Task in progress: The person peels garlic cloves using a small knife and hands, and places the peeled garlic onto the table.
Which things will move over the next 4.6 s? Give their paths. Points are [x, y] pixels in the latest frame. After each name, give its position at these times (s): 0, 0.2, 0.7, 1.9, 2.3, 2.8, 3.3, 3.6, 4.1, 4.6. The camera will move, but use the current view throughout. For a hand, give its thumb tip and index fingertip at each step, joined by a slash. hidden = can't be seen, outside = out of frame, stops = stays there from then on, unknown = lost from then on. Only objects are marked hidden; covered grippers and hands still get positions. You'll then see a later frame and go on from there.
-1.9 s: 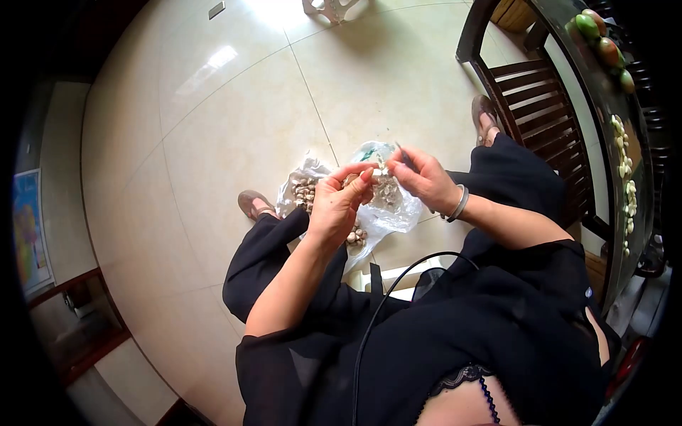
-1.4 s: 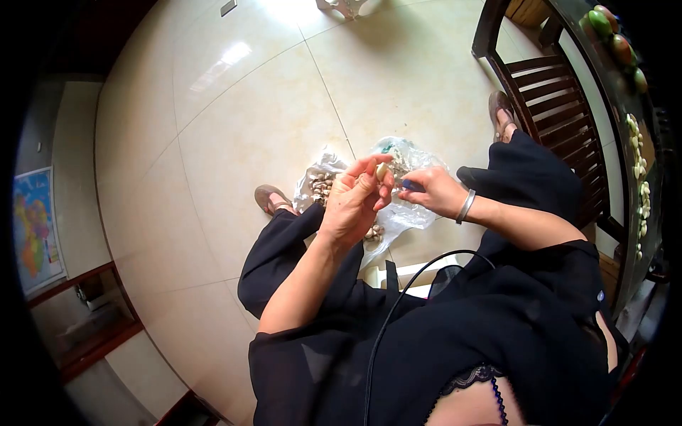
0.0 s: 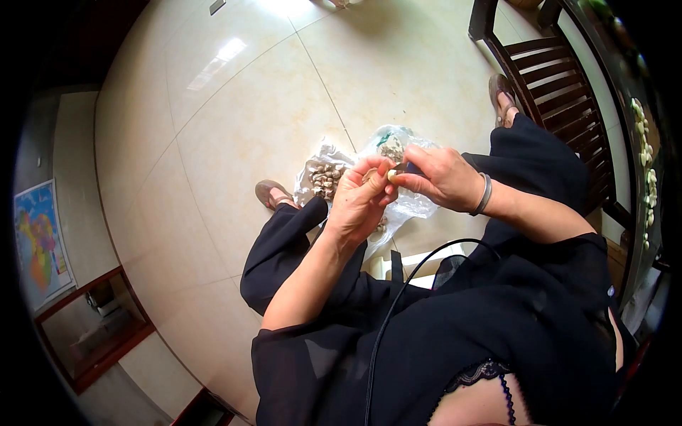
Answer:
small blue-handled knife: [409, 167] [408, 169] [408, 169] [396, 172] [398, 170] [396, 172] [414, 177] [421, 158] [592, 68] hidden
plump garlic clove: [391, 175] [391, 176] [391, 175] [382, 176] [384, 173] [387, 173] [379, 164] [391, 166] [557, 53] [652, 142]
left hand: [381, 170]/[389, 164] [381, 170]/[388, 165] [381, 170]/[386, 165] [381, 172]/[380, 163] [380, 171]/[380, 164] [381, 169]/[381, 163] [369, 162]/[370, 152] [379, 164]/[382, 155] [379, 159]/[385, 156] [398, 164]/[404, 161]
right hand: [399, 182]/[412, 167] [399, 183]/[411, 169] [398, 184]/[414, 170] [393, 185]/[415, 167] [393, 182]/[420, 166] [394, 185]/[412, 169] [397, 191]/[403, 173] [401, 170]/[401, 158] [574, 54]/[567, 50] [653, 137]/[655, 141]

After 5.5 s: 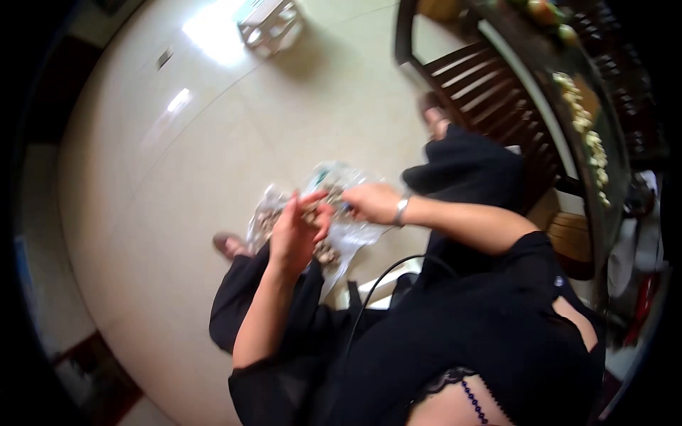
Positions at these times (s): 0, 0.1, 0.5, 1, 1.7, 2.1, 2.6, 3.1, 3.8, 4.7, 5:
small blue-handled knife: [351, 210] [342, 201] [340, 192] [334, 195] [336, 192] [327, 192] [332, 202] [334, 202] [334, 207] [325, 204] [327, 203]
left hand: [294, 195]/[325, 193] [296, 202]/[323, 197] [300, 207]/[318, 213] [309, 207]/[318, 208] [313, 209]/[321, 205] [304, 208]/[315, 205] [308, 210]/[318, 208] [308, 209]/[318, 208] [311, 212]/[319, 213] [309, 209]/[315, 209] [310, 207]/[316, 206]
right hand: [352, 214]/[350, 205] [345, 213]/[348, 203] [329, 215]/[327, 203] [325, 213]/[326, 203] [327, 203]/[329, 199] [326, 208]/[329, 190] [329, 216]/[334, 201] [333, 216]/[338, 198] [332, 219]/[344, 202] [328, 215]/[345, 199] [326, 212]/[345, 195]

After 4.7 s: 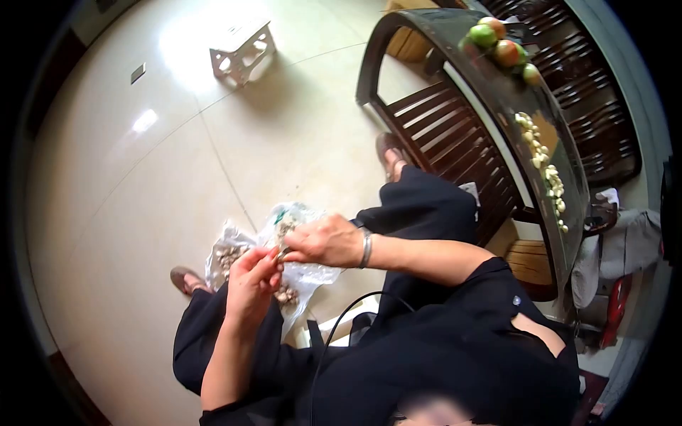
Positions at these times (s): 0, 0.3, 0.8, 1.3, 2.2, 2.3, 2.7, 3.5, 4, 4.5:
small blue-handled knife: [286, 249] [288, 248] [292, 247] [296, 245] [302, 235] [304, 234] [307, 238] [314, 230] [314, 235] [322, 218]
left hand: [270, 255]/[276, 254] [271, 252]/[277, 251] [272, 252]/[283, 240] [268, 248]/[275, 240] [272, 251]/[274, 241] [272, 251]/[275, 242] [272, 251]/[275, 244] [269, 252]/[279, 238] [280, 252]/[283, 239] [272, 259]/[272, 238]
right hand: [289, 260]/[305, 244] [286, 258]/[305, 240] [291, 245]/[305, 235] [289, 256]/[307, 242] [291, 242]/[291, 238] [291, 241]/[291, 238] [292, 245]/[291, 242] [296, 242]/[297, 243] [295, 245]/[296, 242] [299, 224]/[301, 227]

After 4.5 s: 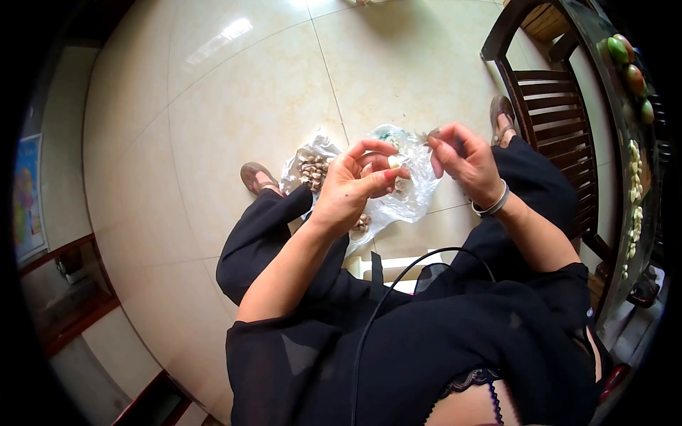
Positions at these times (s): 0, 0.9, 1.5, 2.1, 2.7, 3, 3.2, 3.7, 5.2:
small blue-handled knife: [458, 149] [439, 164] [430, 176] [443, 165] [432, 174] [430, 174] [436, 170] [428, 168] hidden
small garlic clove: [395, 162] [393, 167] [399, 168] [399, 169] [400, 169] [403, 171] [406, 173] [405, 171] [476, 110]
left hand: [396, 173]/[398, 151] [383, 159]/[399, 175] [393, 162]/[403, 175] [391, 162]/[407, 178] [392, 162]/[405, 179] [395, 164]/[407, 182] [398, 163]/[409, 181] [396, 169]/[411, 173] [488, 114]/[485, 115]
right hand: [434, 146]/[432, 150] [411, 181]/[413, 160] [412, 182]/[411, 169] [420, 169]/[420, 165] [416, 177]/[414, 169] [418, 177]/[417, 169] [420, 174]/[421, 165] [418, 175]/[423, 168] [432, 198]/[427, 193]

